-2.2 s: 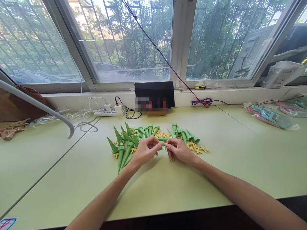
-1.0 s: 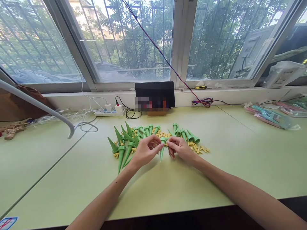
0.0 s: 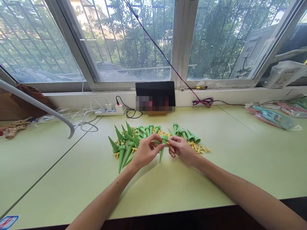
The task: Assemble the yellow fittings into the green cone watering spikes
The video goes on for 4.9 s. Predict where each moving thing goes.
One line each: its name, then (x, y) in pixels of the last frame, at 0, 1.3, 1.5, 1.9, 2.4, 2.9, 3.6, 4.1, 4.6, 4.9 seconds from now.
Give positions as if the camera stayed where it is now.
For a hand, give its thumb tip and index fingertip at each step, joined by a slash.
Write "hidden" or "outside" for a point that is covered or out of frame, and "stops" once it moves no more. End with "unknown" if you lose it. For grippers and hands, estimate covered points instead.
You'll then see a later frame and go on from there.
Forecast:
right hand: (168, 139)/(172, 144) (168, 139)/(171, 145) (168, 139)/(171, 145) (167, 141)/(170, 148) (167, 143)/(169, 149) stops

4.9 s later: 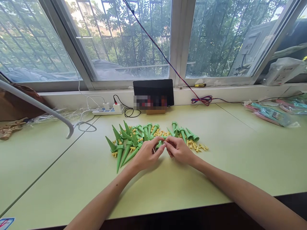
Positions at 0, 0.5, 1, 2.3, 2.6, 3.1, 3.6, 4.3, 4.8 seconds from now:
green cone watering spike: (160, 144) (160, 144) (160, 143) (162, 139) (163, 140) (163, 139) (163, 139) (162, 144) (162, 147)
left hand: (165, 146)/(166, 144) (165, 146)/(166, 143) (165, 147)/(166, 141) (165, 147)/(164, 135) (164, 147)/(166, 138) (164, 145)/(164, 137) (162, 139)/(159, 147) (163, 139)/(161, 152) (164, 143)/(158, 153)
right hand: (164, 143)/(167, 150) (164, 143)/(167, 149) (164, 143)/(167, 149) (164, 140)/(169, 147) (165, 141)/(170, 146) (166, 139)/(171, 145) (167, 137)/(170, 144) (166, 141)/(167, 148) (166, 140)/(169, 147)

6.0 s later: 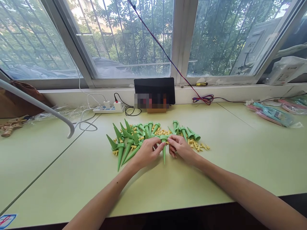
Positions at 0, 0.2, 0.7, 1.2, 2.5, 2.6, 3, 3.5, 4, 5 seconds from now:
green cone watering spike: (164, 147) (164, 147) (164, 145) (164, 144) (164, 141) (164, 141) (162, 142) (162, 143) (163, 141) (164, 138)
left hand: (166, 143)/(159, 151) (165, 143)/(159, 151) (165, 145)/(159, 151) (166, 145)/(162, 150) (160, 143)/(159, 139) (158, 144)/(157, 143) (161, 136)/(158, 146) (163, 139)/(160, 147) (164, 143)/(162, 147) (164, 143)/(163, 143)

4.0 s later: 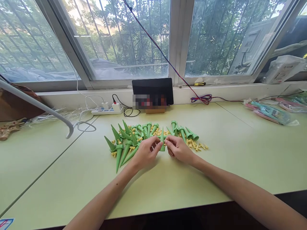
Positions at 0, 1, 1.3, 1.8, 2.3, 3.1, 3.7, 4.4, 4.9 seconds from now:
left hand: (163, 143)/(161, 148) (163, 144)/(162, 144) (162, 145)/(165, 145) (162, 145)/(166, 143) (164, 144)/(163, 145) (165, 146)/(160, 147) (163, 142)/(159, 146) (163, 139)/(163, 142) (165, 143)/(164, 142)

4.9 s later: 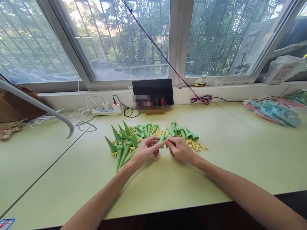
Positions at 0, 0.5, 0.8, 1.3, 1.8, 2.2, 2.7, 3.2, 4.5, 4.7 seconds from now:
left hand: (165, 144)/(164, 142) (165, 145)/(165, 136) (165, 144)/(165, 136) (165, 142)/(168, 146) (166, 143)/(167, 139) (166, 143)/(167, 138) (166, 142)/(167, 147) (166, 143)/(168, 140) (166, 141)/(166, 148) (165, 141)/(166, 144)

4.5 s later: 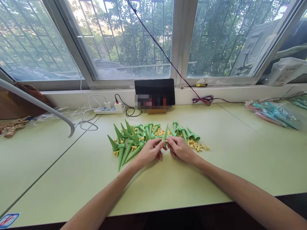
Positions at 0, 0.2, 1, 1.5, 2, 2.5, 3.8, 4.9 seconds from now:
green cone watering spike: (165, 137) (165, 136) (163, 139) (163, 143) (164, 145) stops
left hand: (167, 141)/(167, 148) (166, 140)/(167, 144) (164, 142)/(164, 142) (164, 146)/(165, 141) (162, 141)/(162, 140) (152, 134)/(152, 137) (159, 143)/(162, 145) (160, 146)/(163, 150)
right hand: (166, 138)/(170, 149) (165, 140)/(169, 148) (164, 143)/(171, 149) (168, 138)/(175, 147) (168, 138)/(176, 146) (168, 138)/(174, 146) (167, 140)/(169, 146) (170, 143)/(164, 139)

